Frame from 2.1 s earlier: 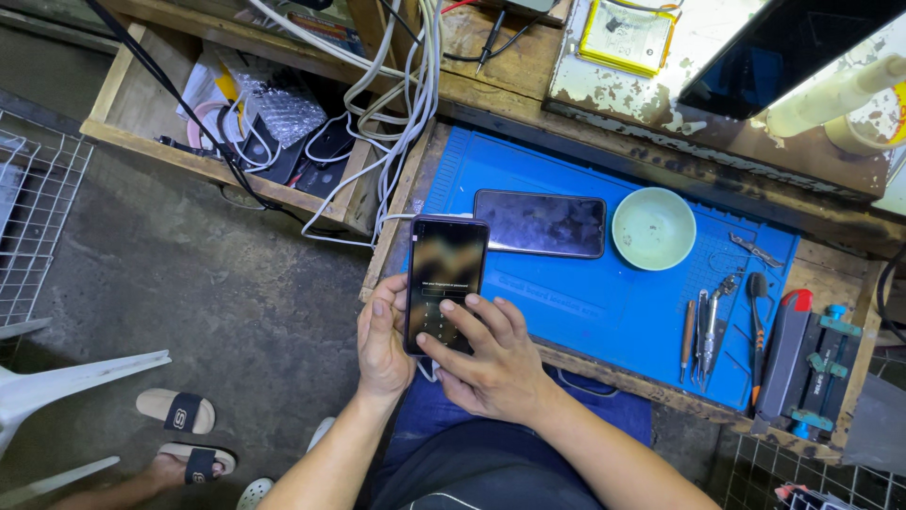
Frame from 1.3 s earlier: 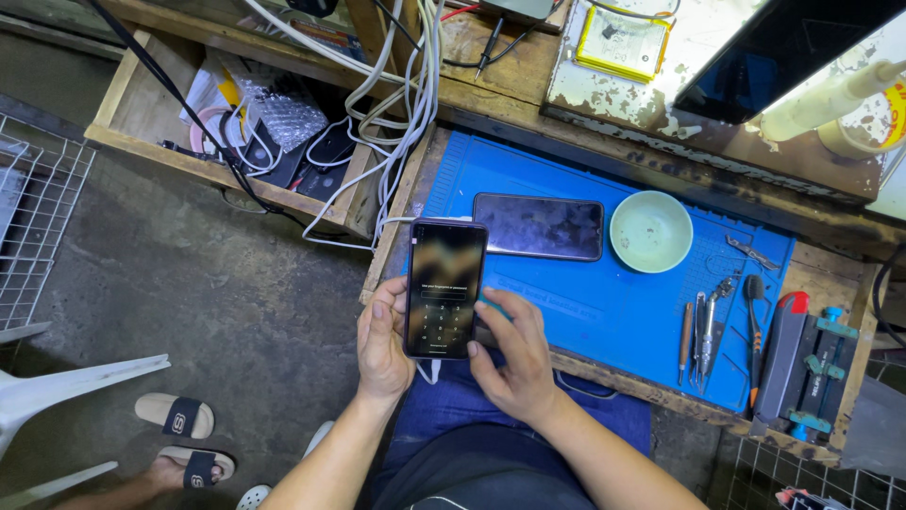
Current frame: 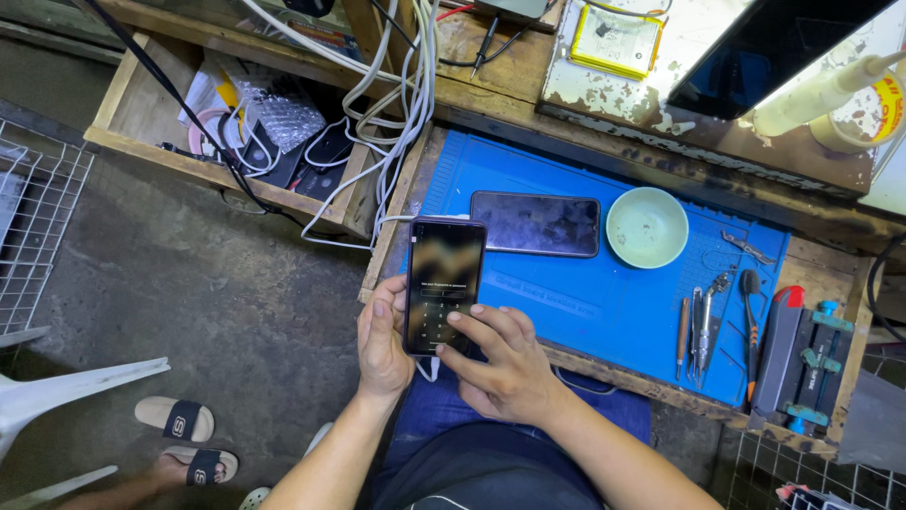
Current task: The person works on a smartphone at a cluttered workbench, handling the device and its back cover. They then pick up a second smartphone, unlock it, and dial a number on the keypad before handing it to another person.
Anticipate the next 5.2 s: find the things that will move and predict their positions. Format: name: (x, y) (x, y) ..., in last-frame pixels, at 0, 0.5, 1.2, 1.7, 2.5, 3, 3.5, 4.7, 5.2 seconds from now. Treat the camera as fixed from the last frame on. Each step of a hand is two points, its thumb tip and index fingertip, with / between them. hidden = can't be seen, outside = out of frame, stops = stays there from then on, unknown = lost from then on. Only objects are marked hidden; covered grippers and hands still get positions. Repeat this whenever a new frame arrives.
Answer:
right hand: (467, 373)/(440, 350) (469, 374)/(443, 352) (467, 373)/(438, 347) (464, 376)/(436, 349) (463, 367)/(437, 345) (480, 334)/(488, 289) (470, 344)/(473, 301) (470, 347)/(476, 309) (469, 345)/(475, 309)

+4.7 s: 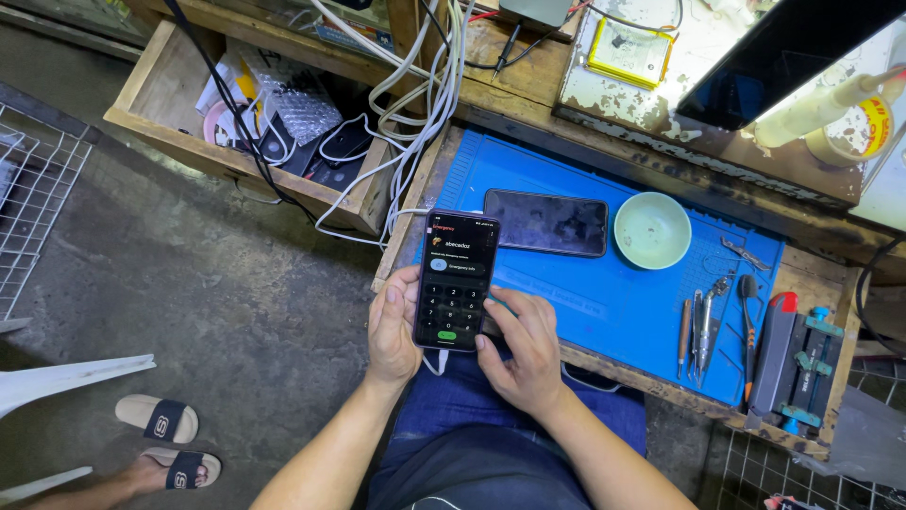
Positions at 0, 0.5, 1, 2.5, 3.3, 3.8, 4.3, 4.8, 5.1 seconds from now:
left hand: (390, 286)/(427, 265) (389, 286)/(428, 265) (390, 287)/(428, 267) (442, 305)/(433, 272) (473, 344)/(412, 271) stops
right hand: (481, 339)/(490, 300) (481, 337)/(490, 300) (481, 343)/(490, 306) (507, 275)/(489, 255) (504, 280)/(489, 256) (504, 287)/(506, 242) (502, 284)/(491, 256) (497, 288)/(487, 255) (494, 291)/(487, 254)

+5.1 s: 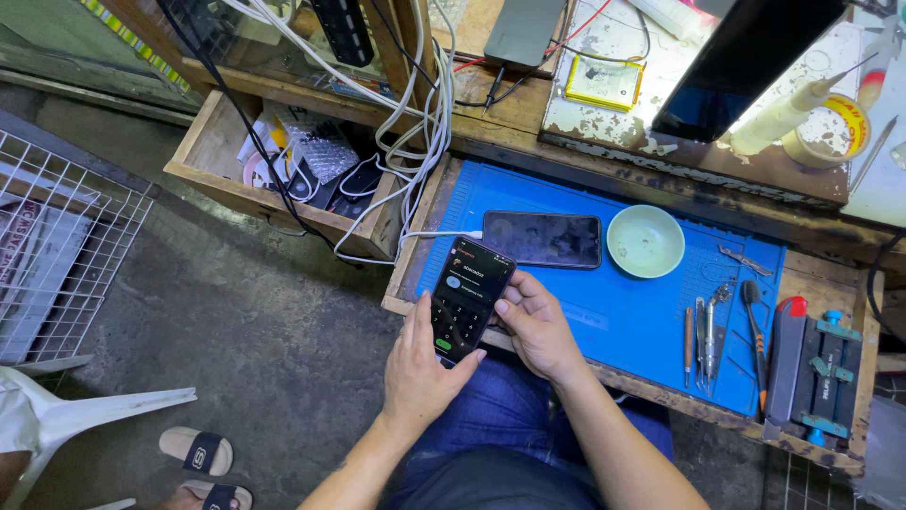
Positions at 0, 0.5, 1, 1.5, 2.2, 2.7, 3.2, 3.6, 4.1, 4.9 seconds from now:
smartphone with purple case: (466, 302) (463, 302) (463, 298) (464, 298) (464, 297) (462, 301) (476, 316) (480, 314) (479, 314) (474, 304)
left hand: (480, 354)/(419, 290) (480, 359)/(415, 290) (471, 367)/(409, 302) (471, 366)/(416, 298) (470, 367)/(418, 298) (468, 371)/(418, 303) (477, 384)/(433, 312) (482, 384)/(432, 313) (483, 383)/(433, 314) (479, 379)/(425, 307)
right hand: (498, 303)/(489, 270) (494, 303)/(489, 267) (494, 302)/(487, 269) (494, 302)/(488, 270) (493, 306)/(489, 268) (491, 314)/(485, 271) (491, 330)/(479, 289) (506, 332)/(474, 291) (501, 333)/(469, 289) (529, 277)/(466, 262)

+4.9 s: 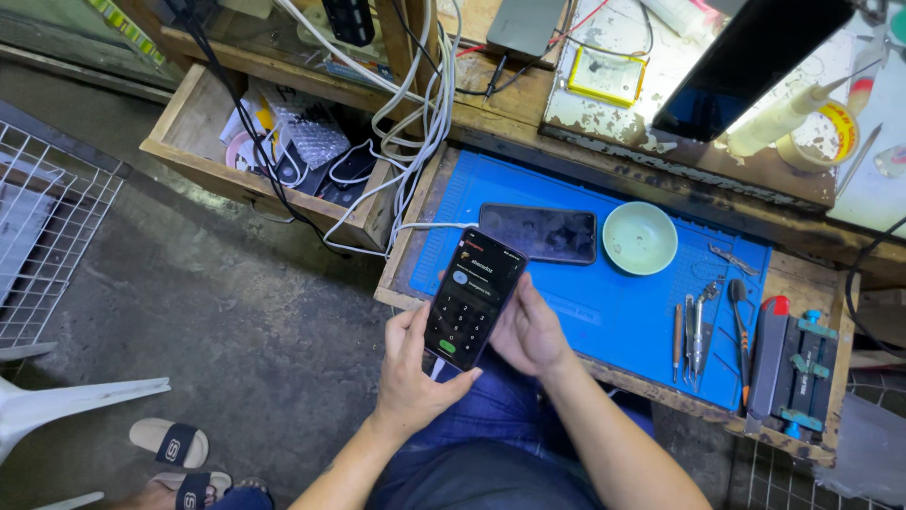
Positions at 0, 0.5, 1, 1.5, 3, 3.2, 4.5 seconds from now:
left hand: (475, 373)/(423, 300) (479, 355)/(438, 286) (475, 330)/(443, 271) (522, 348)/(510, 273) (449, 359)/(439, 350) (453, 358)/(441, 349) (457, 359)/(443, 351)
right hand: (529, 272)/(465, 256) (526, 269)/(466, 258) (521, 271)/(466, 262) (519, 279)/(477, 264) (550, 269)/(481, 247) stops

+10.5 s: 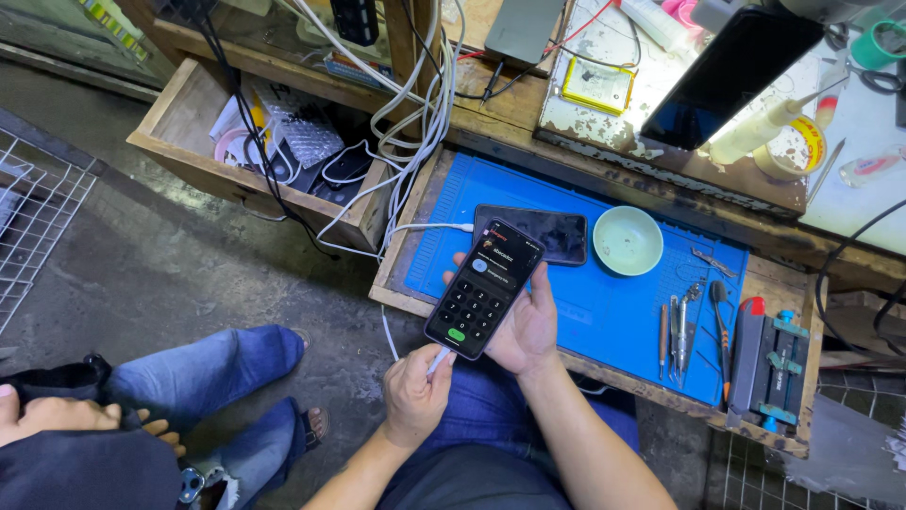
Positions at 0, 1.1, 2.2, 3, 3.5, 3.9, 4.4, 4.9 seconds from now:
smartphone with purple case: (484, 288) (489, 288) (410, 285) (273, 264) (244, 245) outside hidden hidden
left hand: (450, 356)/(441, 349) (505, 355)/(441, 274) (435, 333)/(368, 269) (309, 361)/(329, 320) (277, 315)/(319, 302) (337, 311)/(328, 288) (405, 341)/(395, 310) (499, 326)/(481, 289)
right hand: (546, 261)/(482, 243) (543, 266)/(477, 245) (536, 267)/(479, 257) (534, 272)/(476, 265) (533, 274)/(476, 266) (530, 275)/(473, 269) (538, 287)/(482, 278) (541, 279)/(487, 270)

